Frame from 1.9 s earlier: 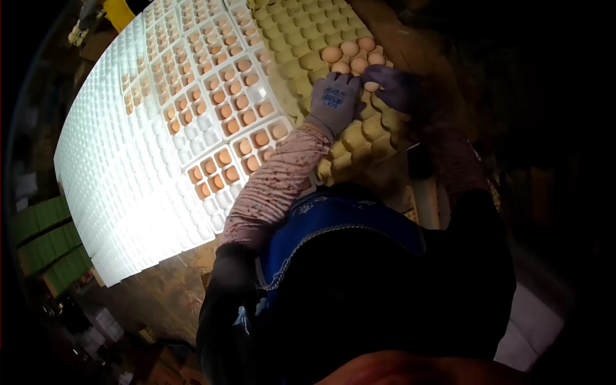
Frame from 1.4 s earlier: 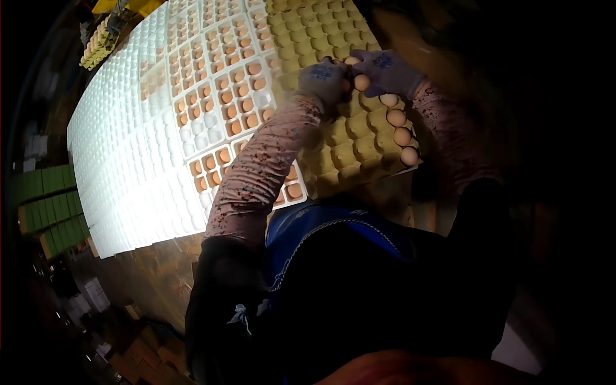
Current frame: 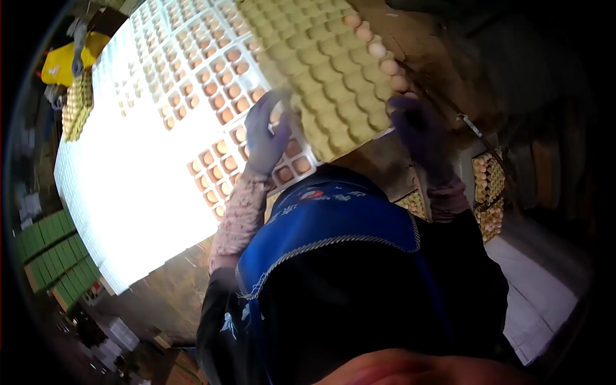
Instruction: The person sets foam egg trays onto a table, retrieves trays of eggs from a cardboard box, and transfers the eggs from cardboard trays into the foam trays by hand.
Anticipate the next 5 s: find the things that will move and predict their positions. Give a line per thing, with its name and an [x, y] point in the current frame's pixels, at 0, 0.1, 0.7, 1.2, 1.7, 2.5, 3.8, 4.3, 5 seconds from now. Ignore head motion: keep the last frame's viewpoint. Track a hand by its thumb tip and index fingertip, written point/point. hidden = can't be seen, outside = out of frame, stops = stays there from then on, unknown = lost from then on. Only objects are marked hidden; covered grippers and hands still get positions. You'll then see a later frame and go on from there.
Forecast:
cardboard egg tray: [342, 91] [342, 91] [342, 91] [342, 91] [342, 91] [350, 97] outside [311, 12] [311, 12]
handful of brown eggs: [364, 34] [364, 34] [362, 25] [289, 42] [170, 144] [180, 143] stops
handful of brown eggs: [399, 83] [399, 83] [411, 72] [394, 61] [181, 123] [196, 126] stops
handful of brown eggs: hidden hidden hidden hidden hidden hidden [315, 130] [316, 132] [305, 108]
left hand: [285, 117]/[283, 97] [340, 76]/[348, 54] [372, 30]/[362, 15] [300, 46]/[289, 35] [181, 148]/[171, 131] [344, 59]/[347, 37] [319, 140]/[312, 117] [329, 151]/[325, 133] [313, 125]/[299, 103]
right hand: [389, 121]/[386, 108] [416, 104]/[415, 91] [428, 82]/[420, 66] [390, 76]/[376, 55] [183, 130]/[174, 120] [401, 63]/[395, 55] [295, 26]/[292, 16] [315, 61]/[306, 49] [331, 106]/[324, 93]

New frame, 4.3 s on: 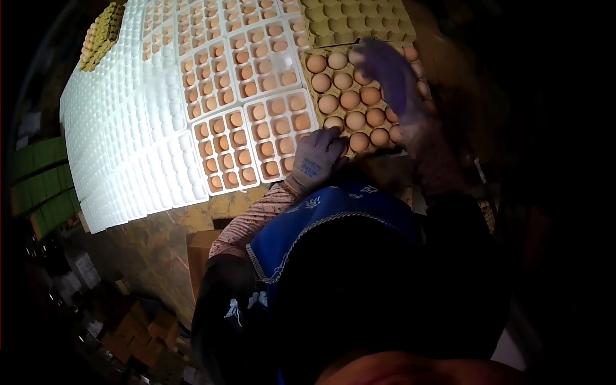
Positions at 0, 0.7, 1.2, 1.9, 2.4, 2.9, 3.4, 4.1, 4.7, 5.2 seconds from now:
cardboard egg tray: [371, 99] [371, 99] [371, 99] [371, 99] [371, 99] [371, 97] [254, 125] [231, 119] stops
handful of brown eggs: [337, 138] [334, 111] [258, 71] [161, 161] [165, 163] [165, 163] [165, 163] [165, 163] hidden hidden
handful of brown eggs: hidden [363, 104] [341, 104] [184, 156] [182, 160] [182, 160] [182, 160] [182, 160] hidden hidden
handful of brown eggs: hidden hidden hidden hidden hidden hidden [250, 147] [218, 148] [199, 131] [181, 186]
handful of brown eggs: hidden hidden hidden hidden hidden hidden [321, 142] [272, 148] [277, 116] [188, 192]
left hand: [344, 159]/[346, 142] [337, 130]/[330, 103] [265, 77]/[258, 68] [168, 159]/[162, 147] [209, 136]/[200, 119] [331, 107]/[325, 86] [203, 137]/[207, 119] [214, 173]/[209, 158] [189, 156]/[184, 136] [173, 200]/[171, 187]
right hand: [361, 69]/[356, 53] [361, 118]/[359, 103] [328, 131]/[325, 115] [181, 169]/[174, 160] [432, 101]/[436, 99] [424, 93]/[425, 91] [311, 103]/[319, 94] [272, 159]/[268, 144] [270, 135]/[265, 111] [182, 201]/[177, 192]

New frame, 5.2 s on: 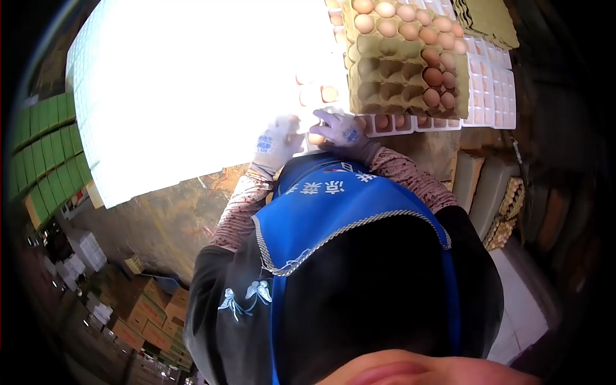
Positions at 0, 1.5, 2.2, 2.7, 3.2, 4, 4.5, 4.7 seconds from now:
handful of brown eggs: [319, 133] hidden [330, 124] [330, 124] [330, 124] hidden hidden hidden
handful of brown eggs: [432, 77] [395, 33] [293, 21] [287, 31] [287, 31] hidden hidden hidden
handful of brown eggs: [449, 82] [456, 60] [313, 42] hidden hidden hidden hidden hidden
handful of brown eggs: hidden hidden [369, 20] [368, 18] [383, 25] outside [269, 3] [269, 3]
handful of brown eggs: hidden hidden [414, 23] [420, 29] [426, 25] [310, 7] [300, 0] [300, 0]
handful of brown eggs: hidden hidden hidden hidden hidden hidden [442, 1] [493, 23]
left hand: [300, 141]/[299, 123] [404, 57]/[388, 27] [314, 18]/outside [374, 31]/[381, 15] [393, 33]/[390, 16] outside [371, 12]/outside [410, 1]/outside
right hand: [322, 142]/[316, 129] [447, 75]/[444, 54] [317, 49]/[307, 47] [425, 33]/[424, 20] [431, 15]/[424, 15] [308, 8]/[298, 5] [424, 16]/[421, 4] [486, 27]/[472, 19]

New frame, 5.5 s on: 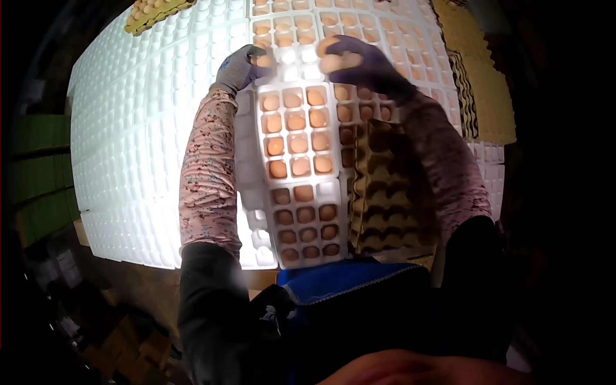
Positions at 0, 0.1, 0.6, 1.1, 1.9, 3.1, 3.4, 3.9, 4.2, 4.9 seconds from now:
cardboard egg tray: [399, 185] [399, 185] [399, 185] [424, 183] [476, 202] stops
handful of brown eggs: [262, 62] [261, 66] [269, 73] [269, 73] hidden hidden hidden hidden hidden hidden
handful of brown eggs: [335, 56] [291, 51] [327, 70] [368, 96] hidden hidden hidden hidden hidden hidden
handful of brown eggs: hidden hidden hidden hidden [395, 234] [228, 252] [198, 217] [213, 221] [224, 224] [224, 224]
handful of brown eggs: hidden hidden hidden hidden [445, 236] [333, 253] [231, 224] [245, 226] [253, 227] [253, 227]
handful of brown eggs: hidden hidden hidden hidden hidden hidden hidden hidden [394, 229] [396, 209]
handful of brown eggs: hidden hidden hidden hidden hidden hidden hidden hidden [417, 229] [412, 199]
left hand: [272, 66]/[264, 55] [264, 60]/[262, 57] [321, 69]/[320, 53] [385, 261]/[389, 234] [391, 240]/[394, 217] [256, 244]/[248, 228] [217, 212]/[209, 198] [324, 248]/[326, 225] [400, 258]/[404, 242] [395, 228]/[396, 211]
right hand: [336, 77]/[331, 57] [296, 71]/[292, 50] [409, 96]/[407, 83] [472, 225]/[476, 212] [448, 237]/[449, 228] [340, 264]/[340, 244] [231, 230]/[227, 218] [374, 242]/[380, 231] [408, 249]/[408, 240] [411, 223]/[409, 208]

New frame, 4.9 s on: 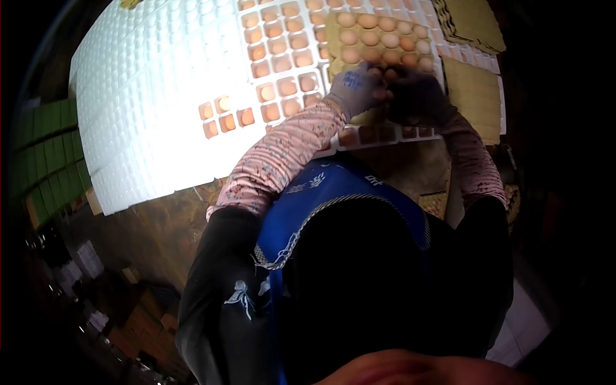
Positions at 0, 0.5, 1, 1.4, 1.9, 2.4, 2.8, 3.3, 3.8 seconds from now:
handful of brown eggs: [375, 83] [218, 158] hidden hidden hidden [221, 154] [221, 154] hidden hidden
handful of brown eggs: [395, 80] [244, 150] hidden hidden hidden [252, 148] [252, 148] hidden hidden
handful of brown eggs: hidden hidden [341, 37] [355, 49] [351, 29] [197, 84] [193, 73] [204, 76] [204, 76]
handful of brown eggs: hidden hidden [402, 95] [419, 108] [426, 92] [356, 73] [214, 72] [229, 68] [229, 68]
handful of brown eggs: hidden hidden hidden hidden hidden hidden [370, 39] [370, 39] [387, 32]
handful of brown eggs: hidden hidden hidden hidden hidden hidden hidden [399, 53] [413, 40]
left hand: [377, 100]/[374, 82] [222, 170]/[218, 151] [260, 138]/[266, 118] [359, 64]/[359, 48] [354, 46]/[355, 25] [209, 87]/[205, 76] [203, 72]/[197, 59] [349, 58]/[351, 36] [383, 38]/[377, 28]
right hand: [395, 98]/[389, 82] [244, 167]/[237, 150] [316, 136]/[316, 130] [418, 124]/[417, 110] [428, 100]/[429, 87] [355, 92]/[357, 69] [213, 86]/[213, 70] [390, 62]/[391, 49] [417, 28]/[412, 21]

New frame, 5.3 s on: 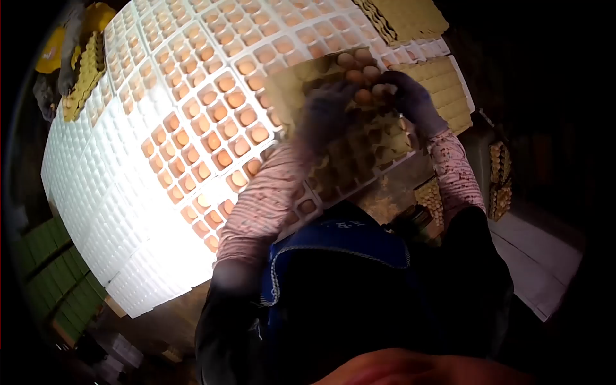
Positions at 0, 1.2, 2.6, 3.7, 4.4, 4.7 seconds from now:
cardboard egg tray: [342, 120] [342, 120] [338, 116] [257, 159] [341, 123] [341, 123]
handful of brown eggs: [354, 78] [206, 201] hidden hidden hidden hidden
handful of brown eggs: [381, 85] [262, 78] hidden hidden hidden hidden
handful of brown eggs: hidden hidden hidden hidden [230, 223] [244, 207]
handful of brown eggs: hidden hidden hidden hidden [272, 225] [255, 203]
left hand: [347, 105]/[347, 85] [217, 202]/[208, 189] [316, 148]/[284, 123] [181, 256]/[168, 221] [245, 226]/[233, 215] [253, 221]/[243, 206]
right hand: [387, 94]/[382, 79] [270, 91]/[260, 70] [380, 103]/[378, 95] [309, 180]/[322, 150] [273, 226]/[267, 214] [263, 217]/[253, 203]

